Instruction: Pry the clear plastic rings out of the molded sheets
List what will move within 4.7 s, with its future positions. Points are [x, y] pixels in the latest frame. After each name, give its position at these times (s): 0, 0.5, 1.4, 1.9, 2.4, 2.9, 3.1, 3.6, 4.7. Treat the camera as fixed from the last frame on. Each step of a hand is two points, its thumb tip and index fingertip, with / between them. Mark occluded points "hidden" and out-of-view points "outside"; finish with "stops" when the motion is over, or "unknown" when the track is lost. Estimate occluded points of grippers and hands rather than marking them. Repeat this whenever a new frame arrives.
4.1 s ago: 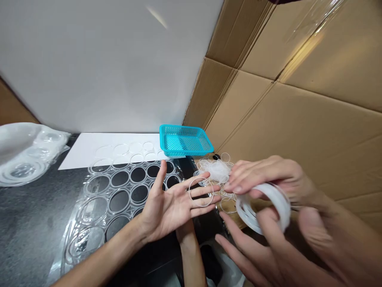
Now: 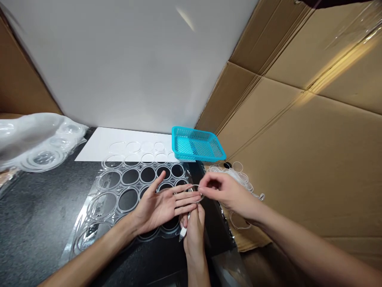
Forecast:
white pen-shaped prying tool: [187, 222] [190, 211] [200, 218] [212, 251] [217, 230] [206, 204] [206, 203] [205, 203] [205, 176]
clear molded sheet of rings: [134, 196] [134, 196] [134, 196] [139, 200] [141, 197] stops
thin clear plastic ring: hidden hidden hidden hidden hidden [187, 212] [187, 212] [187, 212] [183, 185]
left hand: [166, 171]/[194, 187] [149, 171]/[155, 174] [108, 164]/[105, 172] [141, 187]/[141, 187] [190, 222]/[194, 207] [188, 224]/[193, 207] [188, 224]/[192, 207] [187, 222]/[188, 205] [190, 231]/[189, 212]
right hand: [193, 184]/[197, 192] [193, 192]/[179, 200] [190, 199]/[184, 197] [195, 223]/[194, 221] [197, 210]/[195, 209] [188, 199]/[187, 202] [188, 198]/[187, 200] [187, 198]/[187, 201] [189, 170]/[186, 167]

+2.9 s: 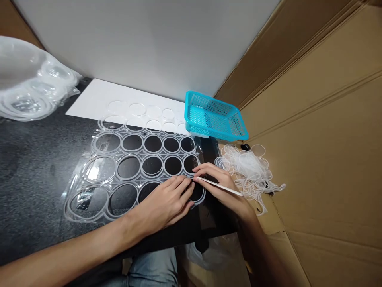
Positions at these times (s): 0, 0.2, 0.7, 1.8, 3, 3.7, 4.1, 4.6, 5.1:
white pen-shaped prying tool: [218, 186] [220, 185] [218, 185] [223, 154] [233, 188] [215, 199] [202, 187] [203, 187] [198, 192]
thin clear plastic ring: [193, 191] [193, 191] [193, 191] [194, 161] [197, 175] hidden hidden hidden hidden
left hand: [194, 203]/[201, 185] [194, 203]/[200, 185] [193, 200]/[196, 182] [195, 210]/[196, 190] [194, 204]/[196, 186] [171, 194]/[177, 179] [171, 195]/[176, 181] stops
right hand: [197, 177]/[195, 179] [197, 176]/[196, 178] [196, 176]/[195, 178] [203, 144]/[199, 140] [205, 171]/[201, 168] [190, 181]/[187, 181] [179, 180]/[179, 182] [179, 179]/[177, 180] [179, 180]/[175, 182]

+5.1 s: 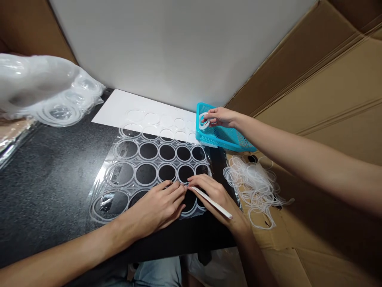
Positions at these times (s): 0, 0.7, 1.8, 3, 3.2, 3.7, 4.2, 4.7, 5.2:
white pen-shaped prying tool: [211, 202] [223, 144] [231, 189] [242, 203] [254, 205] [227, 163] [221, 123] [252, 161] [225, 193]
thin clear plastic ring: [187, 201] [190, 163] [192, 183] [190, 193] [205, 174] [206, 156] [212, 122] hidden hidden
left hand: [185, 202]/[188, 192] [184, 204]/[189, 191] [184, 170]/[200, 184] [188, 182]/[192, 191] [191, 185]/[192, 194] [184, 172]/[183, 179] [171, 157]/[169, 168] [167, 207]/[178, 196] [162, 209]/[170, 195]
right hand: [192, 189]/[188, 190] [206, 135]/[201, 134] [265, 170]/[262, 176] [246, 180]/[221, 199] [241, 181]/[218, 180] [216, 148]/[212, 150] [217, 121]/[220, 118] [244, 149]/[223, 151] unknown

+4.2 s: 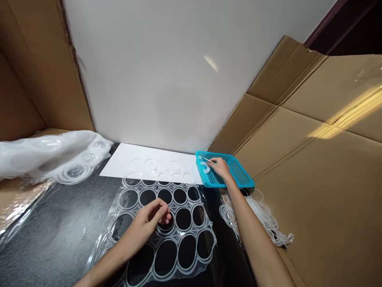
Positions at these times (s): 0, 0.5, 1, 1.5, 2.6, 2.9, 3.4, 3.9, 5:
white pen-shaped prying tool: [209, 161] [235, 200] [220, 235] [204, 275] [188, 265] [201, 242] [221, 233] [224, 235] outside
thin clear plastic ring: hidden hidden hidden [162, 220] [165, 221] [174, 221] [204, 219] [216, 216] outside
left hand: [169, 203]/[168, 214] [167, 260]/[177, 245] [163, 264]/[169, 245] [156, 225]/[162, 223] [154, 210]/[158, 214] [152, 210]/[155, 212] [155, 242]/[164, 235] [156, 237]/[163, 227] [118, 177]/[116, 183]
right hand: [206, 160]/[209, 157] [226, 189]/[212, 191] unknown

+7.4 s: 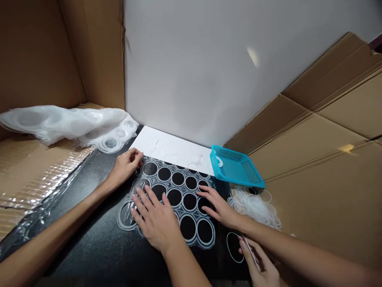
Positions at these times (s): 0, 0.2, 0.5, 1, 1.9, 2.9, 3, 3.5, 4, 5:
white pen-shaped prying tool: [251, 254] [251, 264] [246, 270] [231, 246] [222, 234] [230, 155] [237, 156] [253, 255] [251, 263] [231, 211]
thin clear plastic ring: [235, 247] [234, 252] [223, 244] [206, 232] [194, 221] [222, 156] hidden hidden hidden hidden
left hand: [145, 154]/[142, 160] [146, 155]/[142, 161] [145, 155]/[142, 160] [167, 172]/[163, 176] [191, 209]/[191, 216] [182, 190]/[176, 199] [181, 190]/[176, 200] [192, 239]/[195, 240] [197, 264]/[203, 259] [137, 141]/[135, 148]
right hand: [130, 221]/[128, 207] [118, 222]/[119, 205] [227, 193]/[223, 191] [215, 227]/[208, 227] [209, 217]/[203, 219] [225, 151]/[228, 149] [231, 152]/[232, 152] [228, 234]/[224, 237] [252, 284]/[245, 264] [218, 207]/[216, 209]

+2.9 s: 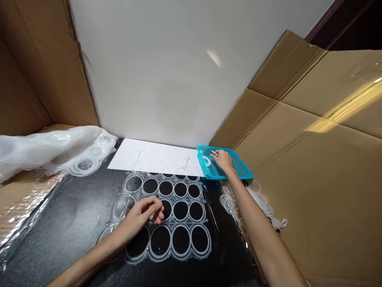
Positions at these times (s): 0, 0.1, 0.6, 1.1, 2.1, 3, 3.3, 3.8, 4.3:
white pen-shaped prying tool: [215, 153] [221, 153] [244, 255] [243, 263] [217, 213] stops
left hand: [166, 201]/[164, 211] [166, 200]/[163, 212] [185, 252]/[188, 252] [194, 278]/[200, 270] [114, 157]/[114, 165] stops
right hand: [210, 150]/[213, 147] [215, 149]/[216, 150] [221, 236]/[218, 240] [251, 284]/[241, 264] [209, 209]/[208, 212] [203, 218]/[207, 220] [204, 222]/[209, 225] [199, 190]/[197, 190] [201, 174]/[205, 178]

